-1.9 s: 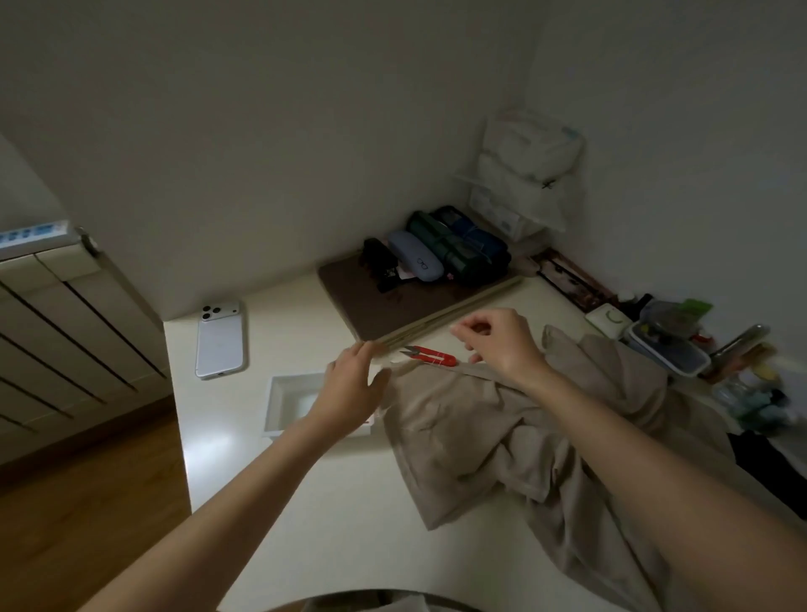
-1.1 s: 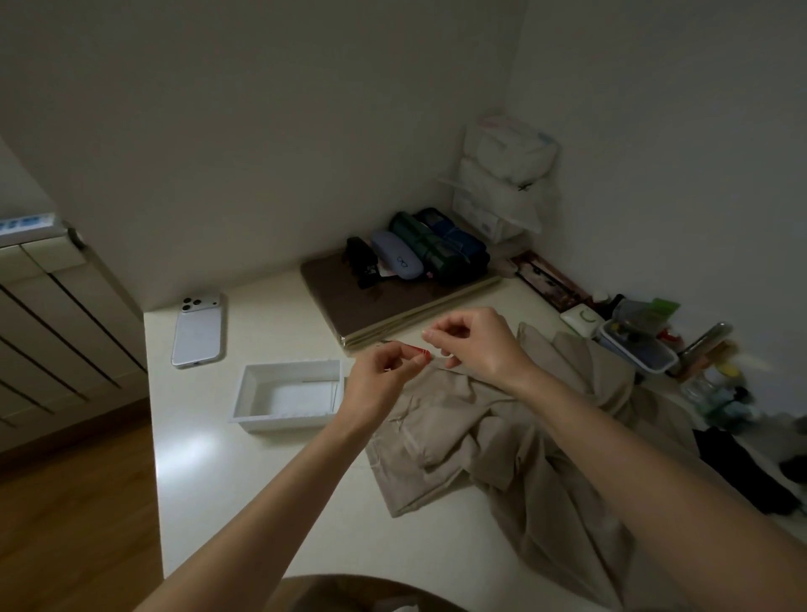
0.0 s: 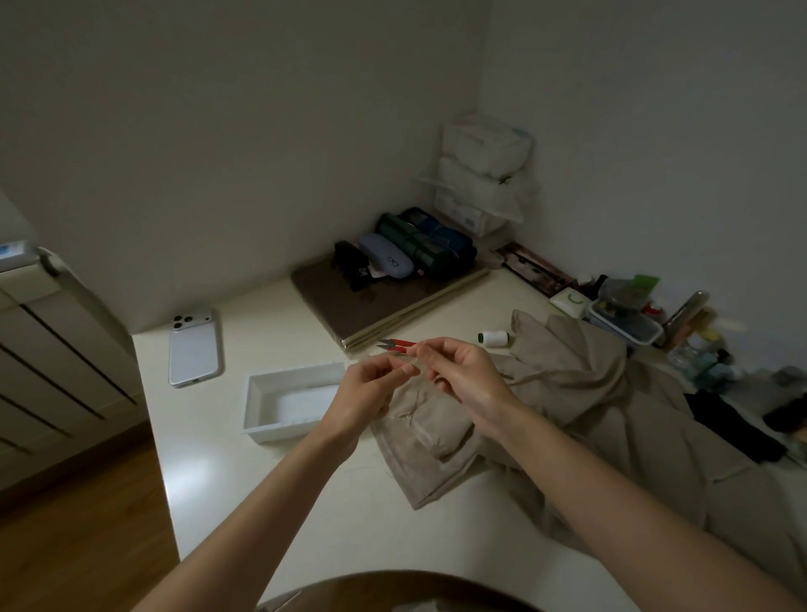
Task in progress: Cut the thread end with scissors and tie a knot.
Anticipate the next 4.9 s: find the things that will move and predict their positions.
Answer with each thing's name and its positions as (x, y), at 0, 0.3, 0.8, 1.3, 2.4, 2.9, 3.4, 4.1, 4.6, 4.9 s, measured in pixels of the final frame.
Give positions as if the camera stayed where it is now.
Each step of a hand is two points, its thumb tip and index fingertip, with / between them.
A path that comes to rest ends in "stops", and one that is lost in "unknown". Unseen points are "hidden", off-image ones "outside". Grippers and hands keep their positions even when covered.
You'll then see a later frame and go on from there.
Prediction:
sewing needle with white thread: (414, 360) (417, 372) (419, 399) (417, 390) (401, 370) (395, 378) (403, 374) (405, 364) (407, 367) (410, 370)
left hand: (414, 364)/(419, 377) (399, 375)/(390, 388) (433, 363)/(430, 377) (409, 359)/(412, 354) (401, 377)/(411, 383) (397, 382)/(408, 390) (412, 381)/(418, 382) (381, 378)/(391, 382) (408, 369)/(411, 377) (405, 387)/(407, 399)
right hand: (415, 348)/(407, 349) (420, 371)/(414, 372) (421, 401)/(412, 406) (418, 389)/(410, 392) (407, 367)/(394, 367) (398, 378)/(389, 374) (405, 375)/(398, 372) (414, 364)/(407, 360) stops

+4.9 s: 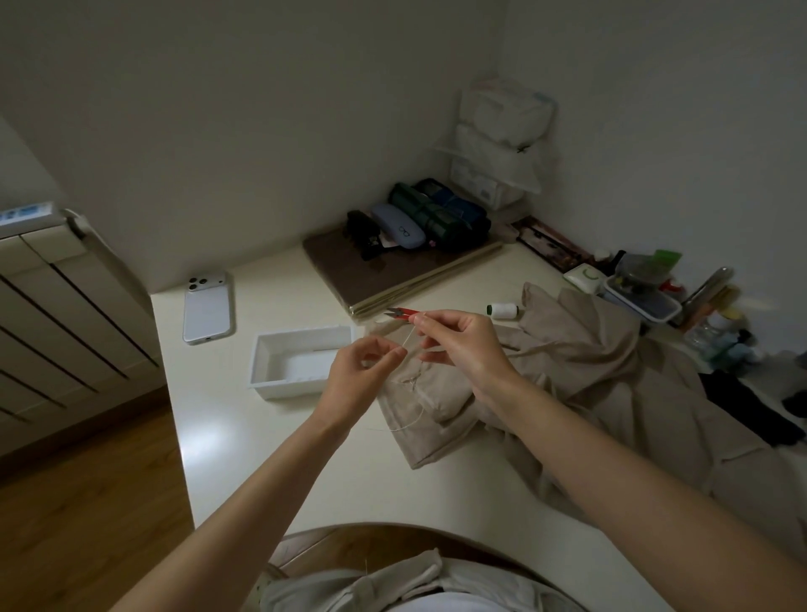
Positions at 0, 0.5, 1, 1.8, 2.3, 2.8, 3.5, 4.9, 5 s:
sewing needle with white thread: (410, 328) (412, 329) (409, 341) (397, 309) (400, 302) (386, 293) (375, 280) (376, 279) (369, 262)
left hand: (404, 345)/(406, 356) (396, 380)/(391, 387) (417, 327)/(435, 345) (405, 307)/(419, 310) (406, 305)/(419, 304) (392, 300)/(406, 298) (381, 285)/(397, 282) (384, 282)/(407, 282) (383, 281)/(406, 281)
right hand: (414, 318)/(408, 318) (419, 311)/(409, 316) (408, 350)/(399, 356) (455, 397)/(453, 401) (425, 379)/(424, 346) (432, 352)/(426, 355) (474, 389)/(479, 399) (443, 385)/(447, 387) (447, 388)/(453, 392)

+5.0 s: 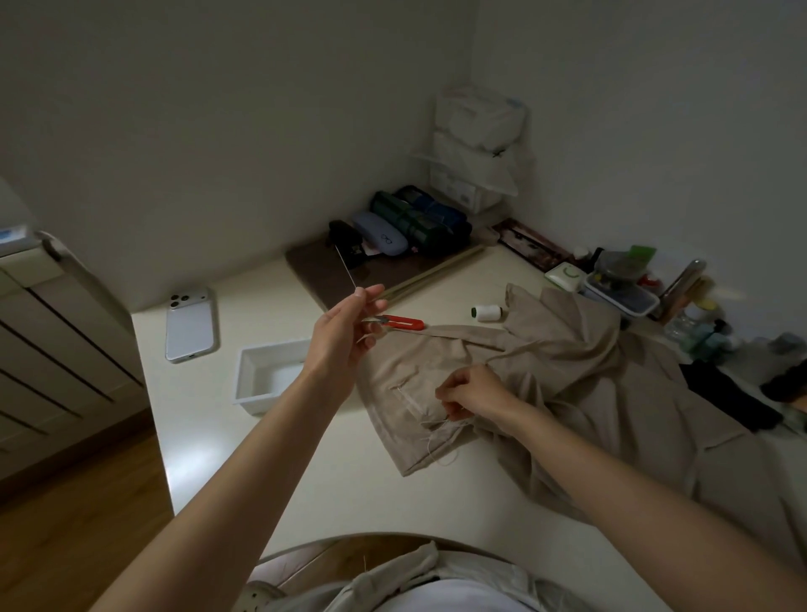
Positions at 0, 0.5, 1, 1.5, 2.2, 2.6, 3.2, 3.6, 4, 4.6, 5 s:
sewing needle with white thread: (348, 271) (354, 276) (412, 324) (479, 316) (445, 256) (464, 261) (423, 263) (481, 296) (478, 322) (449, 287) (476, 338)
left hand: (363, 289)/(385, 288) (370, 294)/(391, 293) (411, 327)/(425, 347) (386, 272)/(398, 299) (432, 291)/(445, 295) (394, 280)/(408, 291) (410, 271)/(419, 285) (399, 274)/(407, 285) (416, 273)/(424, 288) (408, 297)/(414, 312) (406, 289)/(410, 305)
right hand: (434, 393)/(439, 396) (432, 407)/(430, 383) (410, 314)/(398, 319) (486, 316)/(474, 317) (435, 268)/(423, 271) (477, 266)/(465, 264) (409, 274)/(402, 288) (461, 302)/(457, 312) (477, 326)/(465, 336) (435, 299)/(431, 320) (471, 345)/(472, 357)

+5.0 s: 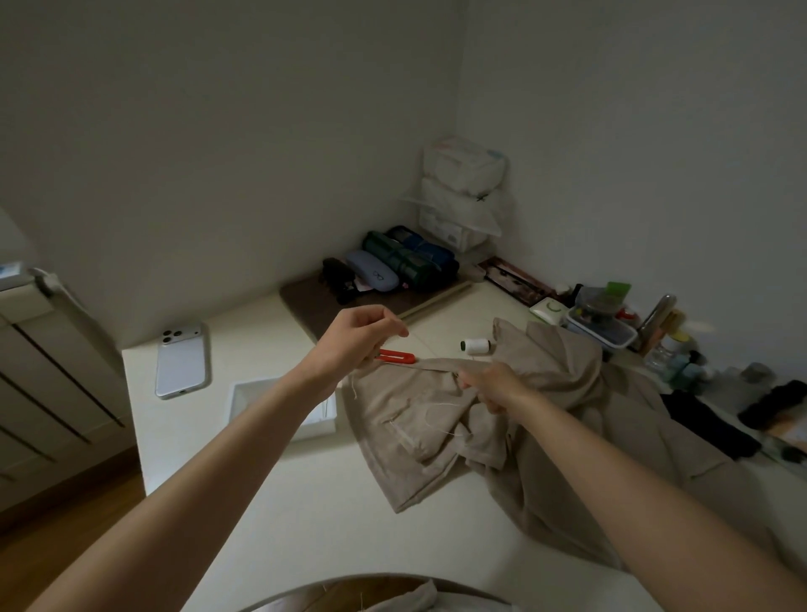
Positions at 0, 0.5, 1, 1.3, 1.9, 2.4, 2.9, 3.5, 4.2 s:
sewing needle with white thread: (467, 370) (428, 338) (465, 364) (461, 372) (449, 380) (465, 341) (473, 336) (439, 392) (437, 406)
left hand: (400, 323)/(404, 338) (400, 347)/(402, 359) (379, 368)/(381, 382) (371, 402)/(364, 419) (370, 414)/(370, 400) (453, 393)/(472, 406) (419, 383)/(430, 400) (396, 397)/(403, 402) (329, 460)/(328, 466)
right hand: (461, 377)/(463, 388) (408, 346)/(409, 364) (445, 370)/(442, 383) (446, 365)/(446, 387) (447, 373)/(433, 389) (465, 344)/(449, 347) (472, 345)/(456, 349) (422, 396)/(423, 407) (424, 405)/(426, 415)

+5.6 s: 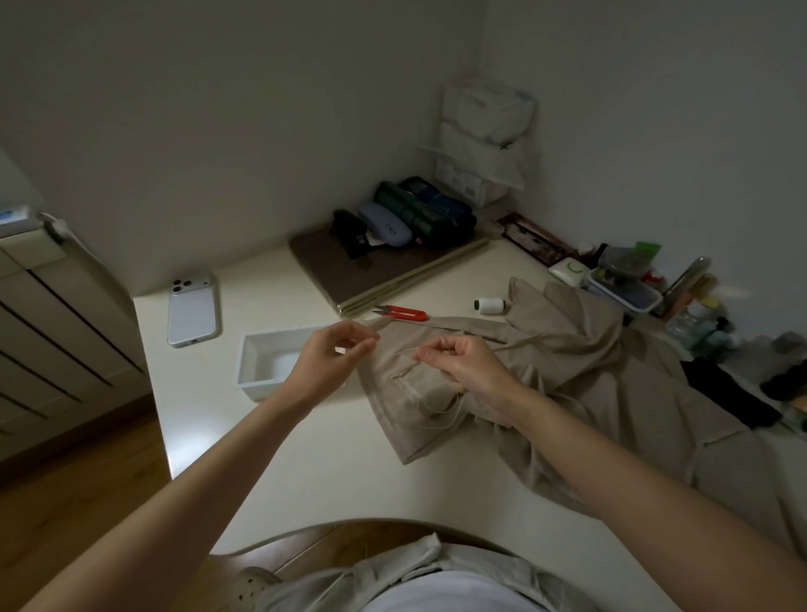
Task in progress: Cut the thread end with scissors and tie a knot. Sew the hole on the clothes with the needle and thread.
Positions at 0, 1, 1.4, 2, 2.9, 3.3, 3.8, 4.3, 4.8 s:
beige garment: (570, 381) (570, 381) (570, 381) (570, 381) (575, 397) (567, 394) (558, 393) (556, 387) (547, 392)
sewing needle with white thread: (419, 357) (407, 355) (409, 351) (409, 368) (529, 382) (498, 395) (540, 429) (530, 404) (517, 365)
left hand: (376, 339)/(381, 339) (401, 341)/(402, 352) (392, 351)/(393, 360) (380, 328)/(388, 345) (428, 435)/(425, 409) (361, 375)/(372, 373) (449, 416)/(464, 388) (422, 411)/(419, 396) (432, 367)/(442, 345)
right hand: (419, 351)/(413, 355) (407, 351)/(400, 357) (416, 349)/(410, 354) (415, 364)/(408, 369) (490, 432)/(523, 382) (472, 421)/(491, 387) (506, 469)/(531, 429) (515, 435)/(525, 413) (519, 366)/(512, 360)

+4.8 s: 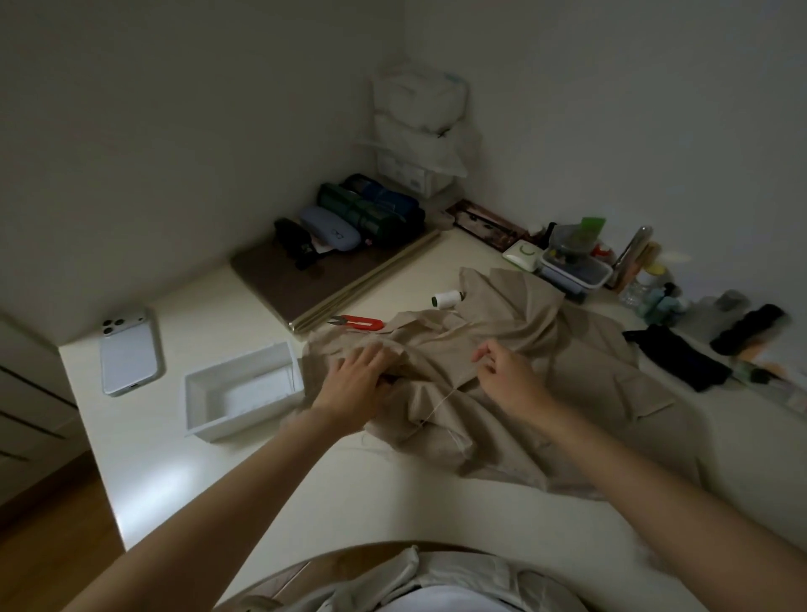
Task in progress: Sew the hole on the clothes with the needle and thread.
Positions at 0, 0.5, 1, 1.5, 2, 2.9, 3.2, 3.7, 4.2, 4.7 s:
beige garment: (507, 391) (497, 384) (506, 382) (507, 375) (503, 369) (510, 374) (510, 378) stops
sewing needle with white thread: (478, 362) (461, 313) (452, 356) (468, 328) (471, 335) (502, 340) (509, 340) (511, 354) (529, 386) (489, 340)
left hand: (393, 377)/(401, 351) (385, 396)/(391, 386) (435, 378)/(440, 353) (422, 354)/(422, 346) (404, 321)/(407, 320) (414, 352)/(408, 343) (427, 355)/(433, 332) (424, 336)/(419, 338) (458, 408)/(452, 403) (443, 371)/(442, 351)
right hand: (480, 363)/(472, 358) (470, 341)/(459, 313) (451, 359)/(453, 363) (468, 328)/(468, 323) (466, 350)/(471, 342) (502, 339)/(501, 337) (518, 352)/(506, 336) (508, 371)/(504, 358) (534, 379)/(524, 382) (492, 336)/(482, 332)

